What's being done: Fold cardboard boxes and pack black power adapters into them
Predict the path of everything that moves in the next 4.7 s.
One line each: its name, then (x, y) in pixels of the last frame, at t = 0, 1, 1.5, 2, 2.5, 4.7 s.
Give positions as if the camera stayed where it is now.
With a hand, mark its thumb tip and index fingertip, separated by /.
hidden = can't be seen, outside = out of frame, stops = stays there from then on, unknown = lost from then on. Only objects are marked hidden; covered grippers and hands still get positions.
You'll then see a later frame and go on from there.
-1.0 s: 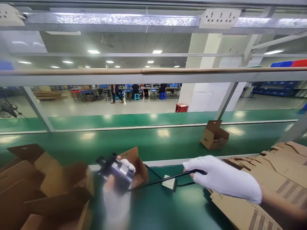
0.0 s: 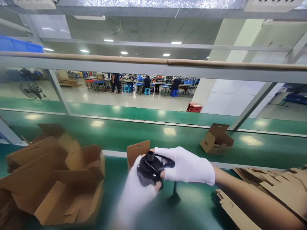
black power adapter with cable: (151, 168) (149, 174) (149, 177) (150, 176) (169, 177) (179, 175)
brown cardboard box: (137, 155) (153, 164) (151, 168) (151, 170) (150, 165) (154, 181)
left hand: (161, 178)/(152, 155) (138, 171)/(136, 154) (140, 163)/(134, 153) (136, 161)/(136, 150) (160, 174)/(156, 159) (168, 204)/(152, 179)

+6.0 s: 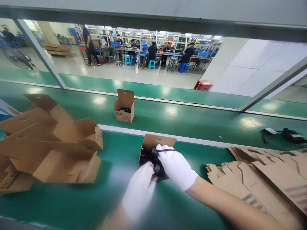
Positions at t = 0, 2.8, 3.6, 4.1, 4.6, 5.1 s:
black power adapter with cable: (154, 163) (165, 164) (161, 148) (153, 117) (142, 113) (142, 113)
brown cardboard box: (157, 155) (168, 159) (163, 143) (152, 114) (141, 113) (141, 113)
brown cardboard box: hidden hidden hidden (296, 213) (273, 222) (189, 157)
left hand: (152, 176)/(155, 164) (159, 179)/(154, 148) (159, 158)/(152, 135) (152, 122)/(143, 114) (174, 148)/(164, 129) (181, 167)/(166, 129)
right hand: (162, 156)/(157, 148) (175, 171)/(174, 169) (202, 161)/(190, 152) (254, 175)/(262, 173) (254, 162)/(258, 160) (220, 132)/(208, 128)

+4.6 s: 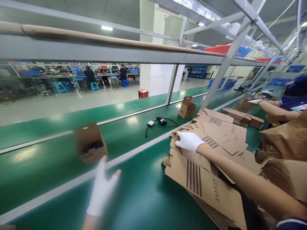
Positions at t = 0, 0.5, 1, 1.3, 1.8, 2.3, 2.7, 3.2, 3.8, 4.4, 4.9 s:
brown cardboard box: (201, 176) (130, 179) (109, 183) (115, 178) (111, 181) (126, 187) (125, 191) (99, 201) (84, 193) (56, 213) (56, 213)
black power adapter with cable: (161, 121) (161, 121) (161, 121) (161, 121) (161, 121) (161, 121) (161, 121) (161, 121) (161, 121) (111, 140) (102, 142)
left hand: (123, 173)/(110, 157) (116, 206)/(103, 162) (95, 186)/(87, 161) (103, 191)/(86, 164) (107, 198)/(102, 180) (117, 212)/(112, 189) (112, 221)/(108, 194) (66, 191)/(68, 173) (70, 203)/(75, 176) (37, 198)/(25, 188) (47, 199)/(47, 186)
right hand: (178, 141)/(180, 138) (139, 142)/(134, 141) (113, 171)/(108, 149) (116, 194)/(118, 174) (123, 149)/(117, 144) (125, 171)/(116, 163) (122, 192)/(110, 171) (102, 180)/(94, 163) (91, 180)/(84, 184) (106, 148)/(113, 139) (98, 146)/(107, 137)

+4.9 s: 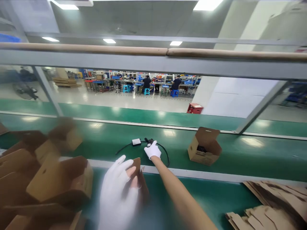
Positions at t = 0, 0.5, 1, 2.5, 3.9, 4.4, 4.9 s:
brown cardboard box: (138, 185) (138, 185) (138, 185) (138, 185) (133, 196) stops
black power adapter with cable: (150, 144) (172, 153) (232, 193) (129, 198) (130, 217) (143, 216) (143, 218)
left hand: (133, 178)/(136, 167) (167, 180)/(155, 163) (213, 190)/(204, 160) outside/(129, 219) outside/(132, 216) (147, 218)/(143, 204) (150, 223)/(143, 207)
right hand: (147, 146)/(156, 141) (179, 152)/(169, 151) outside/(226, 193) (138, 196)/(130, 174) (149, 218)/(154, 217) outside unknown

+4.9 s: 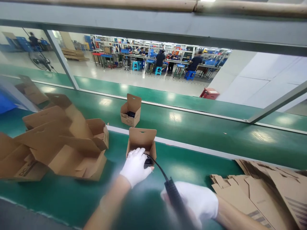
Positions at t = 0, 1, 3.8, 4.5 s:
brown cardboard box: (141, 148) (140, 144) (131, 105) (131, 105)
black power adapter with cable: (148, 161) (129, 149) (133, 106) (133, 106)
left hand: (152, 166)/(148, 158) (146, 163)/(148, 153) (162, 136)/(153, 128) (174, 162)/(162, 129)

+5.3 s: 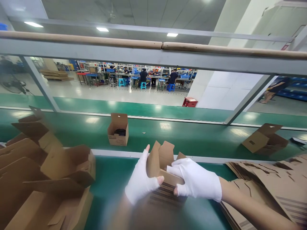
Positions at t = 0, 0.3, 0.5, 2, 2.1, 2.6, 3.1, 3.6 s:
brown cardboard box: (164, 179) (167, 176) (170, 177) (179, 189) (177, 188) (149, 168) (162, 178) (163, 186)
left hand: (164, 178)/(149, 146) (164, 191)/(166, 157) (162, 189)/(163, 159) (173, 201)/(168, 169) (172, 199)/(167, 165) (127, 146)/(131, 145) (157, 164)/(160, 157) (156, 162)/(160, 159)
right hand: (172, 192)/(176, 180) (176, 193)/(178, 186) unknown

